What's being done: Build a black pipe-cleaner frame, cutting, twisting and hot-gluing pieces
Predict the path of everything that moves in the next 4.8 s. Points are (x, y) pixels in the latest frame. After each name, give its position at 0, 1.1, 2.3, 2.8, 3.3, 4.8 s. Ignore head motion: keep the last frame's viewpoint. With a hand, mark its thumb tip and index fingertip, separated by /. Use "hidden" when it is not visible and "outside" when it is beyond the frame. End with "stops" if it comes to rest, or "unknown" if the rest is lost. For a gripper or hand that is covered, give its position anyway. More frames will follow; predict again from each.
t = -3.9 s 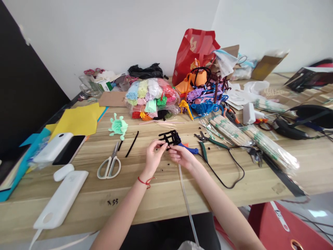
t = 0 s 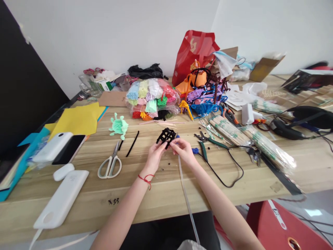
black pipe-cleaner frame: (167, 137) (169, 136) (161, 134) (161, 133) (161, 133) (157, 132)
blue hot glue gun: (188, 147) (188, 147) (190, 130) (175, 144) stops
left hand: (167, 144)/(167, 142) (172, 148)/(169, 141) (156, 139)/(157, 139) (157, 139)/(158, 139) (157, 138)/(158, 139) (154, 138)/(155, 138)
right hand: (171, 144)/(171, 144) (172, 143)/(173, 144) (188, 137)/(190, 127) (173, 145)/(171, 138) stops

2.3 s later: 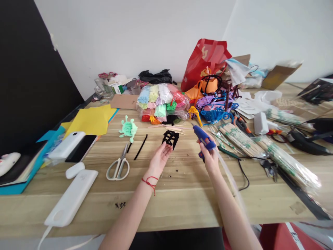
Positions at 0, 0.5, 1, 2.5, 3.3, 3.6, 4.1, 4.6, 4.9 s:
black pipe-cleaner frame: (171, 139) (171, 138) (171, 138) (167, 137) (167, 137) (175, 144) (180, 149) stops
blue hot glue gun: (204, 138) (188, 151) (188, 151) (187, 151) (193, 149) (194, 150) (198, 149) stops
left hand: (165, 144)/(167, 144) (166, 144)/(168, 144) (167, 143)/(168, 144) (164, 143)/(165, 143) (165, 142)/(165, 143) (173, 148)/(173, 148) (180, 156)/(180, 148) (179, 155)/(179, 150) (181, 157)/(180, 148)
right hand: (200, 145)/(202, 134) (184, 152)/(182, 145) (183, 152)/(182, 144) (183, 152)/(182, 145) (197, 156)/(191, 143) (189, 150)/(188, 141) (184, 151)/(184, 149) stops

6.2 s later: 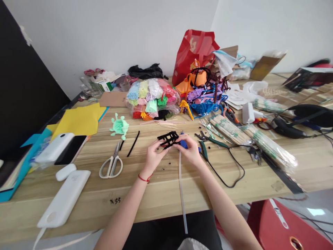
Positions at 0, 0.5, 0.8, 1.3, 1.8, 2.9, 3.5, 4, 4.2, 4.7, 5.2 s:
black pipe-cleaner frame: (170, 139) (171, 139) (171, 141) (173, 141) (169, 139) (170, 137) (162, 135) (155, 133) (156, 134) (160, 134) (160, 134)
blue hot glue gun: (183, 143) (183, 143) (183, 143) (183, 143) (183, 143) (183, 143) (181, 142) (182, 133) (180, 138) (175, 142) (176, 143)
left hand: (170, 149)/(168, 144) (171, 150)/(167, 138) (170, 150)/(169, 142) (172, 149)/(171, 146) (167, 144)/(166, 142) (169, 147)/(170, 145) (158, 139)/(158, 136) (153, 138)/(152, 135) (154, 139)/(153, 135) (158, 140)/(157, 136) (158, 140)/(158, 136)
right hand: (175, 146)/(177, 143) (176, 143)/(179, 139) (178, 141)/(180, 136) (178, 140)/(180, 137) (175, 145)/(178, 136) (176, 145)/(178, 140) (187, 152)/(179, 139) (182, 142)/(182, 128) (178, 143)/(179, 132) (173, 145)/(172, 138) (173, 145)/(173, 138)

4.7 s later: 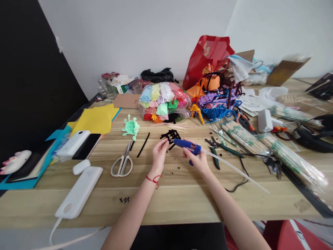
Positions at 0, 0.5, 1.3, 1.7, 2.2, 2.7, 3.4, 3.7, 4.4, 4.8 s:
blue hot glue gun: (188, 147) (189, 147) (189, 147) (189, 147) (190, 146) (189, 147) hidden hidden (188, 149) (197, 144)

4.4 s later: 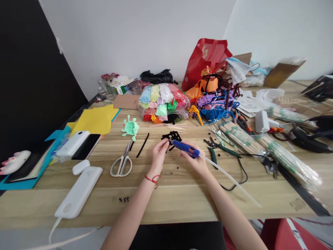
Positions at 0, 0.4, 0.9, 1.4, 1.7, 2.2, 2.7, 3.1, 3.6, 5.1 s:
black pipe-cleaner frame: (172, 138) (170, 138) (169, 137) (179, 142) (180, 142) (180, 141) (180, 142) (180, 142) (178, 141) (180, 145)
blue hot glue gun: (186, 149) (195, 144) (197, 143) (203, 147) stops
left hand: (168, 143)/(168, 139) (167, 142)/(166, 138) (166, 141)/(165, 138) (176, 147)/(175, 142) (177, 147)/(177, 144) (180, 150)/(179, 148) stops
right hand: (182, 153)/(183, 143) (190, 147)/(194, 137) (203, 152)/(199, 138) (186, 146)/(186, 138) (185, 147)/(186, 142) (185, 149)/(187, 144) (187, 148)/(188, 145) (186, 150)/(182, 144) (193, 142)/(192, 143) (188, 145)/(187, 140)

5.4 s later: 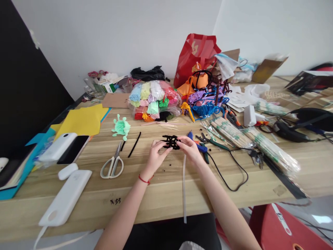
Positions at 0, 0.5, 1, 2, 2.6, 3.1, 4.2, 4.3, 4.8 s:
black pipe-cleaner frame: (171, 142) (172, 140) (167, 139) (164, 138) (164, 137) stops
blue hot glue gun: (194, 142) (194, 142) (194, 142) (183, 143) (177, 146) stops
left hand: (171, 149)/(171, 146) (171, 149)/(171, 146) (164, 143)/(165, 142) (160, 142)/(161, 140) stops
right hand: (178, 144)/(179, 140) (176, 144)/(178, 140) (185, 145)/(183, 135) (184, 142)/(181, 137) (176, 147)/(175, 141) (176, 147)/(175, 141) stops

